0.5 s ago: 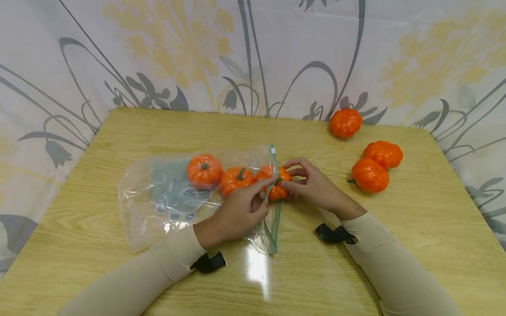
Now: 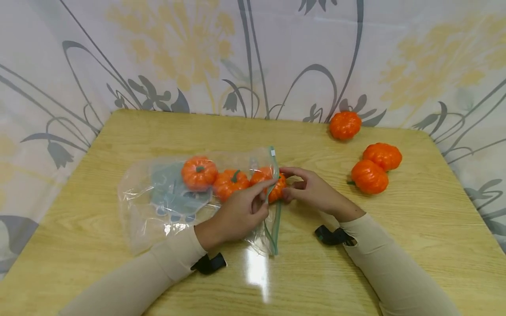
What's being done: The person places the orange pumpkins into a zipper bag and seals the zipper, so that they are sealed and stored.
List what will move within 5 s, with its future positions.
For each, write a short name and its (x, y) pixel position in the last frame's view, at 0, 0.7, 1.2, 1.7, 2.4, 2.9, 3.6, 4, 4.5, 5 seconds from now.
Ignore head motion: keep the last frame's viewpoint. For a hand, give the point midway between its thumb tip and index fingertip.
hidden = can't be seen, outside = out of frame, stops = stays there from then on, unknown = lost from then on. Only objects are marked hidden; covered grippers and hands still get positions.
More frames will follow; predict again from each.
small orange pumpkin: (269, 184) (265, 183) (264, 183) (261, 183) stops
right hand: (281, 178) (279, 180) (280, 180) (279, 181) (280, 180) (284, 178) (292, 173) (300, 167) (323, 162) (350, 170)

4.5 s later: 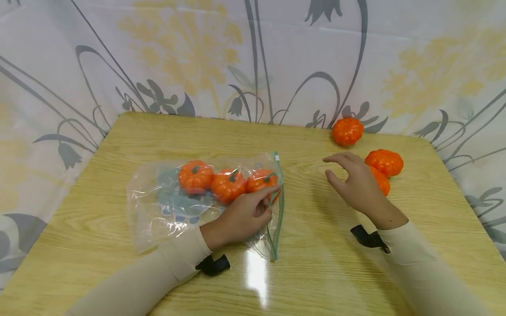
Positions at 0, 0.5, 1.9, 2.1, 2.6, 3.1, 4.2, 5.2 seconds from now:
small orange pumpkin: (375, 183) (375, 183) (356, 181) (347, 183) (324, 192) (303, 205) (290, 211) (277, 205)
right hand: (326, 167) (353, 174) (348, 181) (340, 181) (318, 189) (303, 196) (292, 197) (277, 194)

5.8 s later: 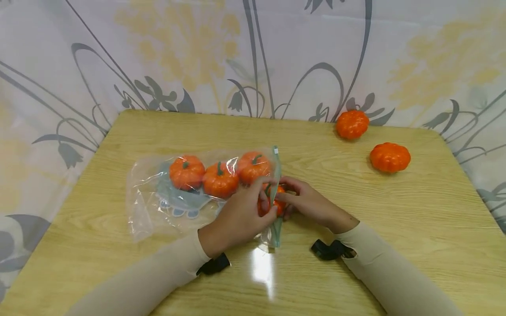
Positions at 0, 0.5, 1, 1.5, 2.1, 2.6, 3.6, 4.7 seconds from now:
clear zipper bag with blue print: (202, 195) (202, 195) (200, 194) (200, 193) (200, 192) (200, 190) (200, 185) (201, 182)
small orange pumpkin: (274, 200) (269, 198) (263, 197) (260, 201) (255, 201) (255, 199) (255, 194) (255, 194)
left hand: (277, 195) (266, 205) (269, 201) (270, 200) (268, 199) (267, 197) (267, 187) (266, 184)
right hand: (274, 189) (276, 187) (274, 189) (271, 196) (269, 200) (275, 194) (337, 150) (371, 151)

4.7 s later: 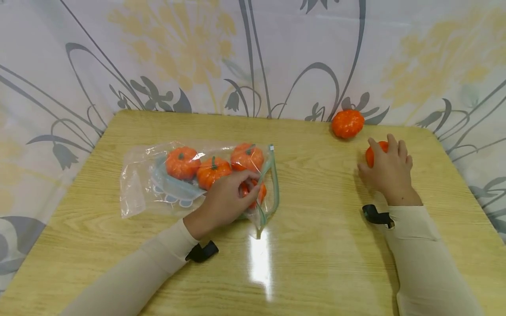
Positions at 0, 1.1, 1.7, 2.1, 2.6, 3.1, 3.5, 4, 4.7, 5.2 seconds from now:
small orange pumpkin: (383, 155) (383, 155) (377, 149) (371, 149) (359, 148) (336, 156) (319, 163) (303, 173) (289, 185) (285, 188)
right hand: (366, 150) (376, 154) (371, 147) (367, 144) (356, 144) (336, 144) (321, 150) (307, 160) (293, 171) (289, 172)

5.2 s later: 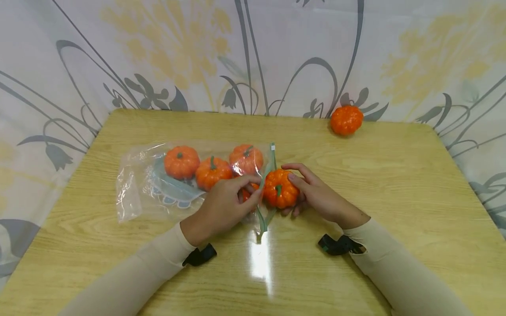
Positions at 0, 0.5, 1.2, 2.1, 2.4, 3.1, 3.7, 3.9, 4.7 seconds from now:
small orange pumpkin: (281, 189) (277, 190) (269, 193) (264, 195) (263, 195) (257, 199) (253, 199) stops
right hand: (287, 171) (279, 181) (276, 192) (273, 194) (273, 192) (271, 194) (270, 197) stops

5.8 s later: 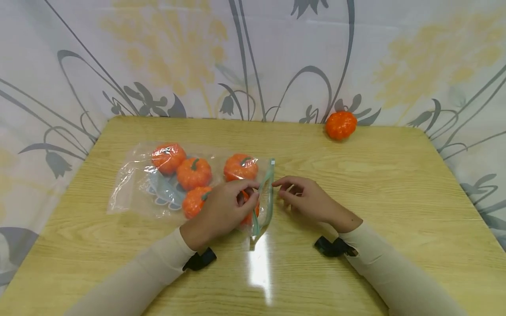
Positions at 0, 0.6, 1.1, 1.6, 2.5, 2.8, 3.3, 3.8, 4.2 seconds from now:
small orange pumpkin: (341, 126) (341, 126) (341, 126) (338, 124) (340, 127) (345, 129) (349, 130) (353, 135) (353, 140)
right hand: (277, 189) (314, 148) (323, 140) (329, 132) (333, 131) (339, 132) (349, 128) (352, 132) (351, 135)

